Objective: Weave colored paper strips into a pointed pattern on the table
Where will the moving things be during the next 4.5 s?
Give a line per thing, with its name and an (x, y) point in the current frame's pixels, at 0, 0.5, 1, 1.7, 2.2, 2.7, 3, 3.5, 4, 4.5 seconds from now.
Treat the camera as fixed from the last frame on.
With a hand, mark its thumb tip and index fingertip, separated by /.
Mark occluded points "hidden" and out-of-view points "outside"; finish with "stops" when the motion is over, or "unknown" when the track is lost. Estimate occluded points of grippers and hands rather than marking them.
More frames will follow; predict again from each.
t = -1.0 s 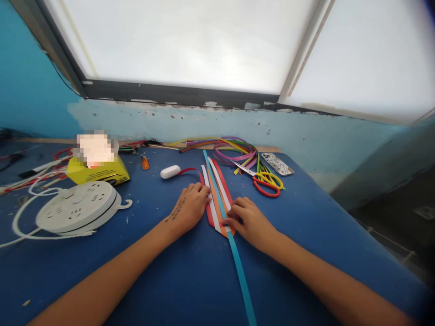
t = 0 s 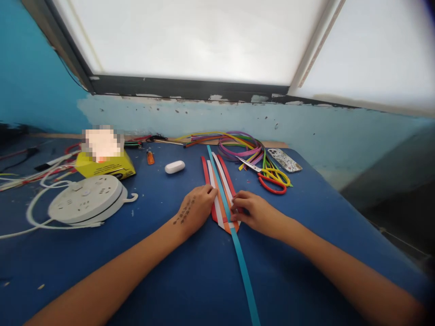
left hand: (210, 196)/(216, 198) (220, 208)/(227, 193) (224, 217)/(227, 193) (224, 216)/(227, 196) (224, 217)/(226, 197) (222, 216)/(224, 216) (223, 226)/(225, 218) (224, 216)/(229, 215) (221, 215)/(227, 207) (222, 224)/(226, 208)
right hand: (231, 217)/(232, 215) (231, 223)/(230, 213) (233, 222)/(228, 208) (233, 223)/(228, 209) (235, 224)/(229, 209) (236, 223)/(229, 208) (237, 223)/(229, 208) (235, 215)/(229, 202) stops

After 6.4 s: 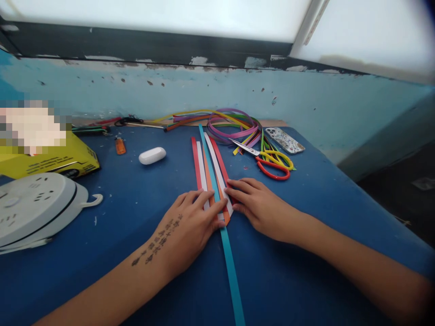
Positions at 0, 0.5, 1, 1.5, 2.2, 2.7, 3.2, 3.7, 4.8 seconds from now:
left hand: (222, 219)/(229, 202) (219, 215)/(228, 201) (220, 215)/(230, 201) (199, 210)/(221, 187) (201, 200)/(200, 179) (201, 202)/(200, 180) (201, 205)/(199, 181) (203, 205)/(200, 180) (202, 205)/(206, 182)
right hand: (237, 204)/(222, 192) (238, 203)/(224, 191) (238, 201)/(222, 193) (236, 201)/(222, 192) (226, 217)/(222, 196) (223, 220)/(219, 188) (224, 223)/(221, 193) (224, 222)/(220, 193) (225, 221)/(223, 204)

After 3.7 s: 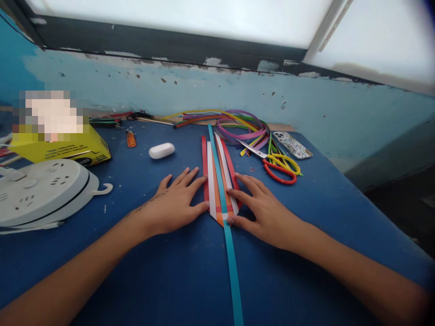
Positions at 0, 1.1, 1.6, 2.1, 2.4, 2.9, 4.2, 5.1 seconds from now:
left hand: (208, 202)/(206, 178) (207, 202)/(212, 180) (207, 203)/(215, 184) (212, 201)/(217, 183) (214, 201)/(217, 178) (215, 203)/(212, 185) (224, 218)/(221, 200) (225, 219)/(219, 205)
right hand: (229, 220)/(226, 192) (230, 220)/(229, 202) (230, 220)/(228, 204) (230, 220)/(226, 204) (230, 219)/(224, 195) (229, 219)/(226, 201) (230, 219)/(227, 201) (230, 217)/(226, 193)

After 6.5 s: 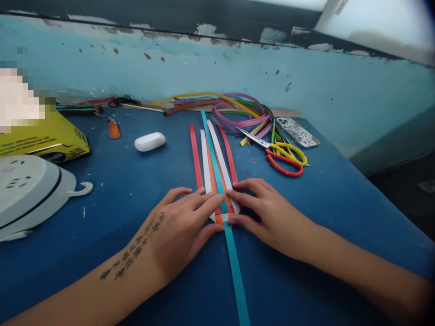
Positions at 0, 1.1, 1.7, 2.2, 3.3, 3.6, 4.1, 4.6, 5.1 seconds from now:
left hand: (222, 219)/(225, 199) (210, 204)/(221, 201) (208, 207)/(229, 203) (205, 206)/(228, 195) (199, 213)/(233, 196) (199, 213)/(233, 195) (198, 212)/(233, 193) (212, 205)/(218, 196) (209, 205)/(226, 196)
right hand: (231, 218)/(225, 197) (237, 207)/(226, 198) (235, 208)/(229, 200) (234, 209)/(230, 201) (235, 200)/(227, 180) (236, 200)/(224, 181) (236, 200)/(224, 181) (238, 199)/(224, 182) (232, 199)/(219, 184)

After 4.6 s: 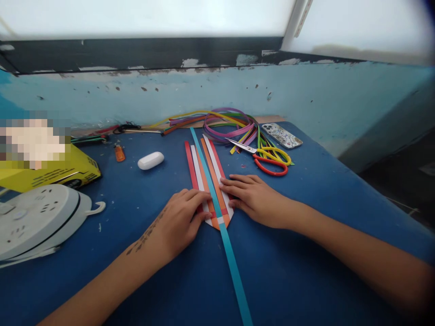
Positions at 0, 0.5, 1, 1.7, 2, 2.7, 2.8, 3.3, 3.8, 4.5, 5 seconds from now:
left hand: (208, 210)/(214, 202) (206, 210)/(221, 201) (207, 210)/(220, 201) (210, 211)/(210, 190) (211, 212)/(211, 189) (209, 211)/(216, 190) (209, 211)/(216, 191) (208, 211)/(218, 192) (208, 211)/(213, 188) (199, 207)/(209, 187) (204, 207)/(211, 191)
right hand: (230, 201)/(218, 188) (225, 203)/(213, 191) (224, 203)/(214, 192) (224, 204)/(217, 185) (225, 203)/(217, 187) (224, 204)/(217, 187) (224, 205)/(216, 187) (225, 205)/(213, 188) (225, 204)/(212, 187) (226, 205)/(207, 194) (224, 206)/(207, 196)

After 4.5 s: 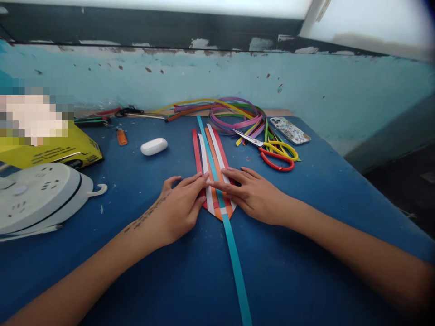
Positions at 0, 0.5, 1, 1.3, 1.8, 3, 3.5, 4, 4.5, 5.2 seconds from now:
left hand: (202, 196)/(212, 177) (206, 196)/(214, 181) (209, 198)/(212, 178) (211, 198)/(213, 181) (209, 197)/(215, 180) (209, 197)/(217, 181) (210, 198)/(217, 181) (210, 199)/(216, 182) (210, 198)/(217, 182) (207, 162)/(211, 164)
right hand: (229, 196)/(210, 183) (227, 196)/(210, 185) (227, 197)/(208, 188) (227, 197)/(208, 188) (227, 197)/(209, 189) (226, 197)/(209, 191) (224, 203)/(207, 192) (222, 203)/(205, 191) stops

